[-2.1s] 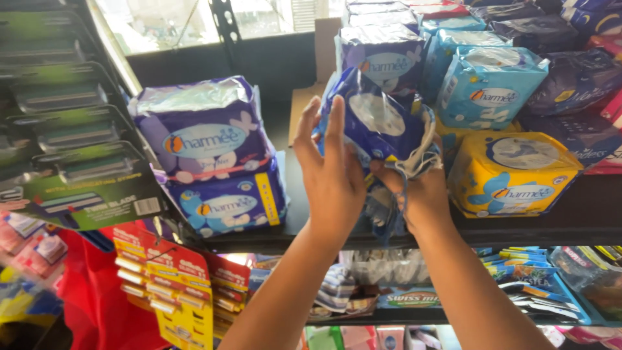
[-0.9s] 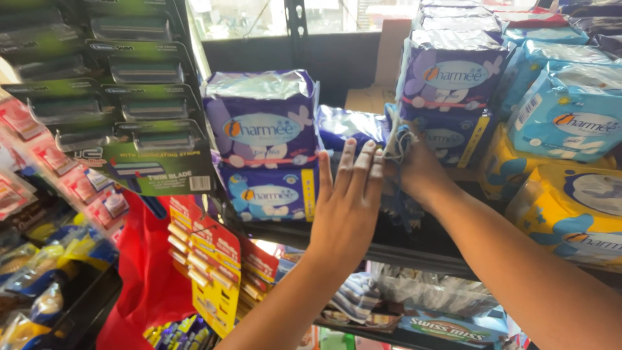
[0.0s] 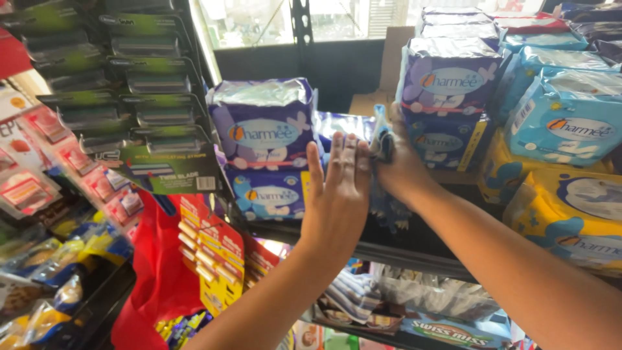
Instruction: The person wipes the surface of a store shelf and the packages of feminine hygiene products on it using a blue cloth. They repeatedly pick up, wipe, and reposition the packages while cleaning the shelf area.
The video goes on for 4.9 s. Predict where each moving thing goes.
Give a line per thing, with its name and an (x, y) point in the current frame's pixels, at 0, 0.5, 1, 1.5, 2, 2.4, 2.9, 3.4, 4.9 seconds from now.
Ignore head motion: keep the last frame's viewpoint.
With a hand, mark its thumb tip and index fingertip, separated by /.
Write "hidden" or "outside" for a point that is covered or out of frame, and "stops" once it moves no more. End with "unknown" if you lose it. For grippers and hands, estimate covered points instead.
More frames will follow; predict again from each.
blue frayed cloth: (386, 160) (389, 188) (379, 208) (377, 215) (409, 222) (455, 235) (480, 197) (448, 143) (568, 78)
dark blue Charmee pad pack: (342, 136) (343, 136) (323, 130) (316, 130) (316, 138) stops
purple Charmee pad pack: (450, 78) (450, 78) (450, 78) (450, 78) (450, 78) (450, 78) (450, 78) (443, 69) (459, 113)
left hand: (358, 185)/(359, 142) (366, 172)/(362, 134) (351, 173)/(345, 131) (342, 182)/(333, 141) (377, 170)/(372, 127) (425, 171)/(429, 123) (442, 141)/(463, 96) (447, 97)/(394, 63) (456, 145)/(419, 87)
right hand: (367, 156)/(390, 110) (376, 163)/(382, 122) (348, 147)/(347, 119) (335, 172)/(331, 120) (372, 158)/(371, 117) (421, 151)/(427, 104) (495, 135)/(490, 87) (480, 114)/(517, 50) (547, 63)/outside

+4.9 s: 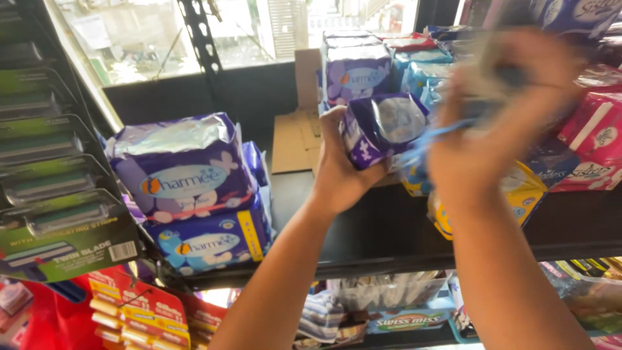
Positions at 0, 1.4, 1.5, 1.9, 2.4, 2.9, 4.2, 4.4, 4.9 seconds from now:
blue frayed cloth: (471, 92) (421, 92) (397, 103) (420, 119) (434, 124) (387, 137) (404, 143) (422, 134) (381, 173)
purple Charmee pad pack: (384, 126) (353, 132) (339, 134) (367, 144) (376, 150) (354, 159) (352, 109) (366, 119) (340, 116)
left hand: (388, 158)/(345, 107) (352, 129)/(329, 110) (347, 130)/(335, 113) (349, 133)/(337, 109) (344, 130)/(339, 112) (367, 179)/(350, 106) (386, 147)/(325, 98) (393, 162)/(338, 108) (373, 142)/(310, 103)
right hand: (453, 80)/(510, 49) (387, 136)/(398, 97) (368, 153)/(382, 112) (425, 148)/(436, 103) (426, 151)/(424, 117) (391, 159)/(388, 103) (407, 141)/(388, 126) (418, 144)/(404, 132) (357, 174)/(393, 128)

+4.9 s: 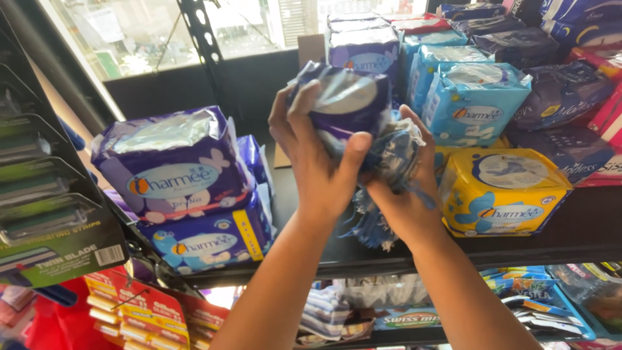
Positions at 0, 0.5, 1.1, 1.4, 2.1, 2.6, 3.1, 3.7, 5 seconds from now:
blue frayed cloth: (389, 170) (390, 178) (346, 159) (301, 116) (255, 126) (279, 138) (265, 180) (311, 244) (311, 247)
dark blue Charmee pad pack: (253, 162) (253, 162) hidden hidden hidden hidden hidden (244, 201) (268, 188)
purple Charmee pad pack: (172, 168) (172, 168) (172, 168) (172, 168) (172, 168) (172, 168) (172, 168) (161, 181) (197, 149)
dark blue Charmee pad pack: (207, 240) (207, 240) (207, 240) (207, 240) (207, 240) (207, 240) (207, 240) (208, 253) (227, 219)
purple Charmee pad pack: (342, 109) (363, 124) (298, 104) (237, 76) (198, 103) (181, 120) (193, 115) (186, 119) (185, 92)
left hand: (379, 138)/(309, 95) (362, 130)/(367, 110) (316, 148)/(333, 99) (270, 123)/(268, 64) (203, 147)/(181, 113) (217, 153)/(197, 137) (211, 143)/(189, 108) (234, 286)/(147, 261) (205, 223)/(148, 185)
right hand: (362, 172)/(402, 121) (362, 177)/(399, 137) (322, 158)/(349, 118) (282, 124)/(303, 89) (225, 125)/(241, 89) (276, 120)/(258, 81) (229, 159)/(218, 112) (258, 206)/(242, 136) (257, 213)/(268, 142)

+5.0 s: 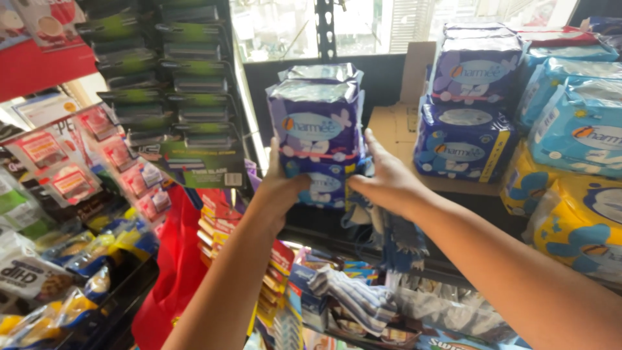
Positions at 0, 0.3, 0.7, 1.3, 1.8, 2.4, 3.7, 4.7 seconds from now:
blue frayed cloth: (389, 224) (381, 224) (376, 208) (369, 184) (369, 189) (364, 184) (355, 155) (358, 160)
purple Charmee pad pack: (316, 122) (319, 124) (323, 110) (328, 91) (316, 93) (323, 89) (335, 77) (337, 81)
dark blue Charmee pad pack: (323, 183) (320, 185) (326, 166) (330, 146) (326, 146) (327, 142) (335, 121) (337, 125)
purple Charmee pad pack: (323, 75) (332, 80) (335, 67) (340, 55) (329, 49) (334, 49) hidden hidden
left hand: (309, 180)/(274, 142) (309, 185)/(293, 133) (322, 168)/(296, 117) (320, 136)/(323, 118) (281, 113)/(297, 112) (283, 100)/(302, 113) (298, 79)/(320, 90) (295, 80)/(323, 88)
right hand: (352, 181)/(373, 127) (346, 185)/(368, 129) (342, 166)/(355, 116) (342, 143)/(350, 115) (334, 153)/(350, 108) (332, 148)/(350, 120) (336, 121)/(356, 97) (339, 125)/(348, 103)

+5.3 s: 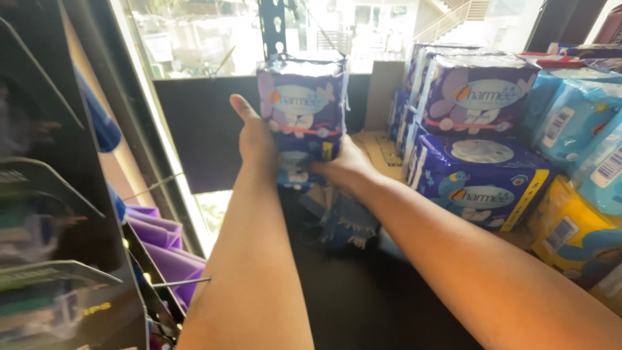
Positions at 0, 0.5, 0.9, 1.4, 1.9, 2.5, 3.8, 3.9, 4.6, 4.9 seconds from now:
blue frayed cloth: (345, 216) (343, 236) (490, 324) outside outside outside outside hidden outside outside
purple Charmee pad pack: (301, 100) (303, 85) stops
dark blue Charmee pad pack: (478, 185) (478, 185) (478, 185) (478, 185) (470, 184) (515, 155) (547, 152) (487, 128) (592, 115) (595, 118)
left hand: (231, 97)/(277, 126) (244, 45)/(241, 44) outside outside (552, 211)/(518, 113) outside outside outside/(595, 23) outside outside
right hand: (304, 168)/(315, 134) (308, 158)/(365, 105) (453, 184)/(447, 100) outside outside unknown

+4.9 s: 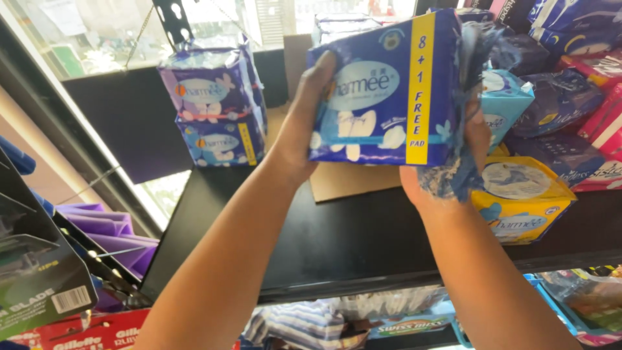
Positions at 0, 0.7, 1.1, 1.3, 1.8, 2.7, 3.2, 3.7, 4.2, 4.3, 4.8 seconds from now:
blue frayed cloth: (471, 117) (498, 125) (394, 116) (452, 92) (404, 122) (385, 180) (394, 165) (270, 154) (250, 199) (254, 196) (255, 198)
dark blue Charmee pad pack: (384, 95) (416, 118) (366, 87) (382, 97) (404, 72) (337, 163) (341, 142) (216, 151) (196, 178) (201, 167) (200, 170)
left hand: (322, 58)/(360, 58) (377, 84)/(366, 72) (335, 56)/(364, 81) (375, 81)/(386, 101) (353, 62)/(383, 91) (345, 185)/(353, 80) (350, 152)/(284, 45) (205, 129)/(110, 84) (173, 172)/(124, 143) (181, 167)/(131, 158) (184, 185)/(153, 164)
right hand: (468, 100)/(443, 81) (470, 94)/(413, 72) (411, 112)/(426, 57) (463, 94)/(458, 54) (345, 165)/(325, 128) (334, 174)/(361, 104) (364, 127)/(393, 114) (253, 131)/(247, 113) (224, 184)/(228, 152) (229, 185)/(240, 143) (238, 192)/(239, 153)

